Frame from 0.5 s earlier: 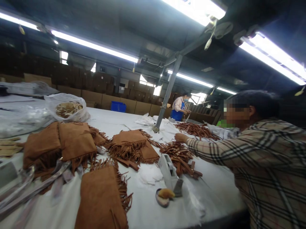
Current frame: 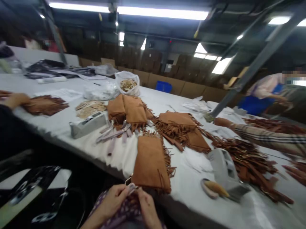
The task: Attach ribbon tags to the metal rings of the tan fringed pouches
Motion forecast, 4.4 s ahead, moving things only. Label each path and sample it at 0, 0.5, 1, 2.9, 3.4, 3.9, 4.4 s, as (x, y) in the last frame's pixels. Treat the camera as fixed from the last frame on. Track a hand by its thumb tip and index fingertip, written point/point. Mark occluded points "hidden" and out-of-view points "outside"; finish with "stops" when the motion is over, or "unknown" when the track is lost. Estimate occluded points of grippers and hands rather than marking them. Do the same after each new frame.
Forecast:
tan fringed pouch: (151, 163) (149, 161) (147, 158) hidden hidden (152, 147) (150, 146)
plastic-wrapped wrist strap: (131, 189) (119, 198) (95, 216) hidden hidden hidden (149, 187)
left hand: (133, 186)/(133, 194) (118, 207)/(115, 208) (85, 227)/outside unknown
right hand: (139, 188)/(131, 194) (161, 169)/(160, 167) (153, 167)/(156, 160) unknown

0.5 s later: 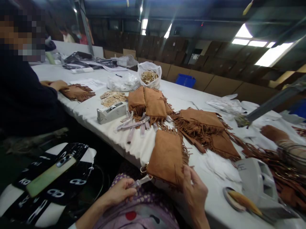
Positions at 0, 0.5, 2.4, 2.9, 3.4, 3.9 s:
tan fringed pouch: (167, 157) (166, 154) hidden hidden (171, 143) (170, 143)
plastic-wrapped wrist strap: (138, 184) (118, 192) hidden hidden hidden (168, 182)
left hand: (137, 191)/(134, 191) (111, 199)/(112, 204) unknown
right hand: (183, 168)/(180, 165) (172, 164)/(175, 158) unknown

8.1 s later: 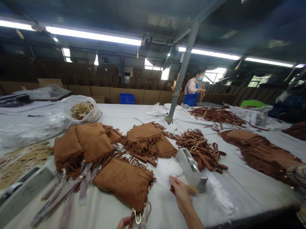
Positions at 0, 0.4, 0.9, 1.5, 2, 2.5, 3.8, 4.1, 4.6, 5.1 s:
small white tissue paper piece: (168, 183) (148, 207) outside outside outside outside outside outside outside outside
right hand: (170, 176)/(169, 181) (150, 201)/(151, 206) outside (133, 224)/(131, 224) outside outside (132, 227)/outside (130, 228)/outside (135, 209)/(131, 205) (133, 210)/(128, 211)

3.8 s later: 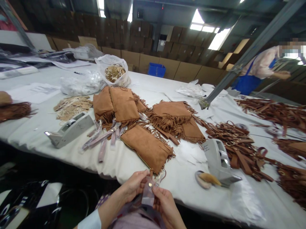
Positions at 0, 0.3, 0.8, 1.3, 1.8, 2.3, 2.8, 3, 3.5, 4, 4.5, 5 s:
small white tissue paper piece: (148, 193) (145, 196) (138, 194) (144, 185) (144, 185) (150, 175) (150, 174) (150, 175) (145, 176) (144, 179) (144, 175) (143, 170)
left hand: (150, 170)/(153, 177) (147, 182)/(148, 189) (146, 180)/(143, 185) (150, 173)/(147, 175) (148, 179)/(146, 183) (154, 173)/(151, 179) (149, 171)/(150, 173) (148, 170)/(149, 172) (147, 168)/(146, 165) (146, 168)/(142, 176) (142, 174)/(142, 176) (145, 175)/(143, 176)
right hand: (152, 184)/(150, 194) (149, 184)/(147, 193) (155, 173)/(152, 168) (153, 173)/(149, 172) (153, 173)/(149, 173) (156, 173)/(154, 166) (160, 170)/(163, 160) (159, 170)/(162, 161) (151, 177)/(148, 170) (150, 176)/(145, 172) (150, 173)/(145, 160) (146, 171)/(146, 176)

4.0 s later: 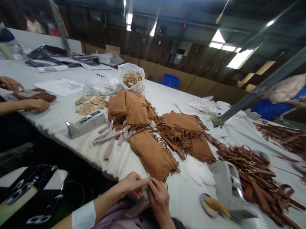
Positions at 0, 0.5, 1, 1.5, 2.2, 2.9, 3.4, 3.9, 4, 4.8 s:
small white tissue paper piece: (145, 188) (146, 183) (145, 178) hidden hidden hidden (148, 191) (148, 189) (148, 188) (146, 187)
left hand: (149, 177)/(144, 184) (144, 182)/(143, 184) (146, 183)/(144, 184) (147, 186)/(143, 192) (148, 184)/(142, 186) (151, 183)/(145, 187) (153, 186)/(146, 194) (153, 188)/(147, 197) (153, 188)/(146, 196) (151, 186)/(145, 194)
right hand: (151, 185)/(147, 180) (152, 183)/(149, 167) (148, 180)/(147, 184) (151, 180)/(147, 184) (151, 181)/(146, 183) (156, 192)/(150, 182) (219, 199)/(217, 191) (249, 205)/(247, 212) (251, 206)/(249, 212) outside

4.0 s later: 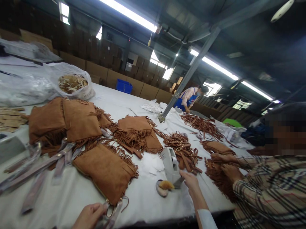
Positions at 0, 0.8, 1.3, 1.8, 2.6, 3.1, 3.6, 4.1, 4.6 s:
plastic-wrapped wrist strap: (113, 219) (113, 219) (113, 219) (113, 219) (113, 219) (113, 219) (113, 219) (106, 222) (98, 226)
left hand: (110, 202)/(104, 217) (108, 201)/(101, 215) (107, 202)/(106, 213) (106, 205)/(106, 213) (105, 212)/(108, 211) (104, 201)/(102, 213) (103, 195)/(101, 208) (101, 194)/(98, 211) (91, 218)/outside
right hand: (180, 170)/(181, 174) (180, 188)/(180, 193) (110, 197)/(112, 208) (105, 199)/(113, 208) (104, 200)/(112, 210) (105, 198)/(110, 212) (111, 198)/(110, 198) (103, 200)/(103, 204) (105, 204)/(100, 186)

